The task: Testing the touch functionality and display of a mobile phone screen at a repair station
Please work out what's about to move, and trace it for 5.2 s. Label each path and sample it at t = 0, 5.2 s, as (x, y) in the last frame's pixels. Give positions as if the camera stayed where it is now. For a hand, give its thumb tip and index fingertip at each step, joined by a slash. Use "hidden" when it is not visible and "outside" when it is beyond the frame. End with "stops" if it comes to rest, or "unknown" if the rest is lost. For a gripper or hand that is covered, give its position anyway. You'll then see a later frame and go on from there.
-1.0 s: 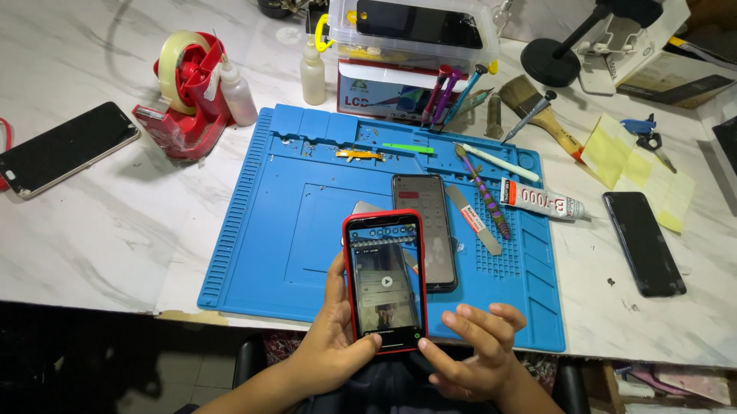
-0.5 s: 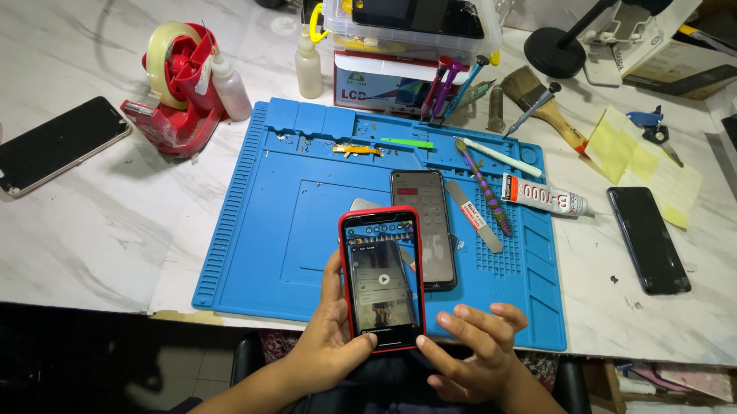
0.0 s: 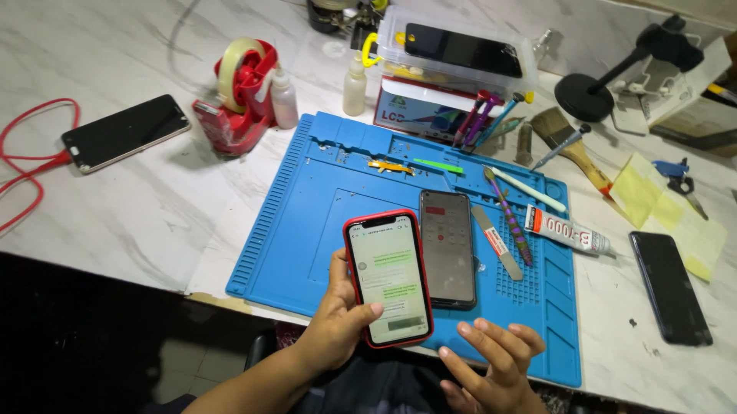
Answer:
smartphone in red case: (388, 278) (378, 265)
left hand: (380, 302)/(369, 252) (353, 260)/(379, 237)
right hand: (445, 383)/(441, 353) (410, 368)/(405, 339)

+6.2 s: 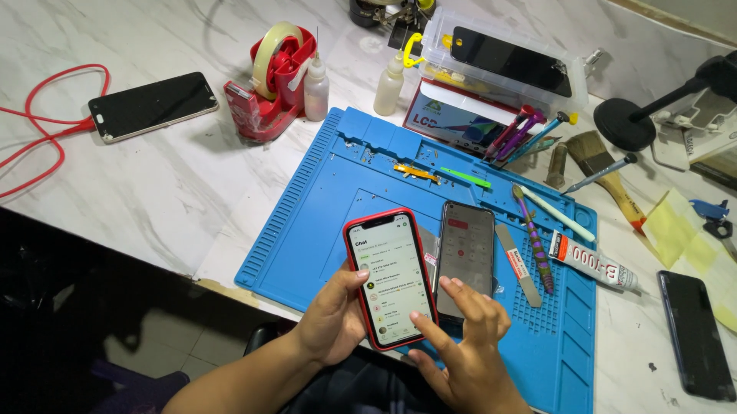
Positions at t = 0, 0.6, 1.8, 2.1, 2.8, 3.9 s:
smartphone in red case: (390, 279) (390, 279) (407, 257) (396, 279) stops
left hand: (367, 270)/(394, 248) (366, 272)/(393, 248) (382, 253)/(408, 239) (370, 270)/(406, 252) (368, 267)/(395, 246) (367, 265)/(398, 248)
right hand: (409, 353)/(413, 315) (391, 383)/(385, 342) unknown

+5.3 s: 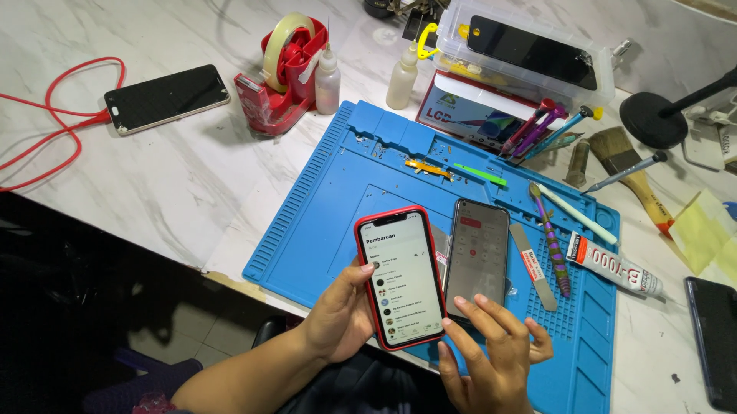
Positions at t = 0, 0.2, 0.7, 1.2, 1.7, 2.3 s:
right hand: (444, 344)/(448, 328) (444, 344)/(447, 327) (441, 345)/(441, 330) (444, 346)/(435, 336) stops

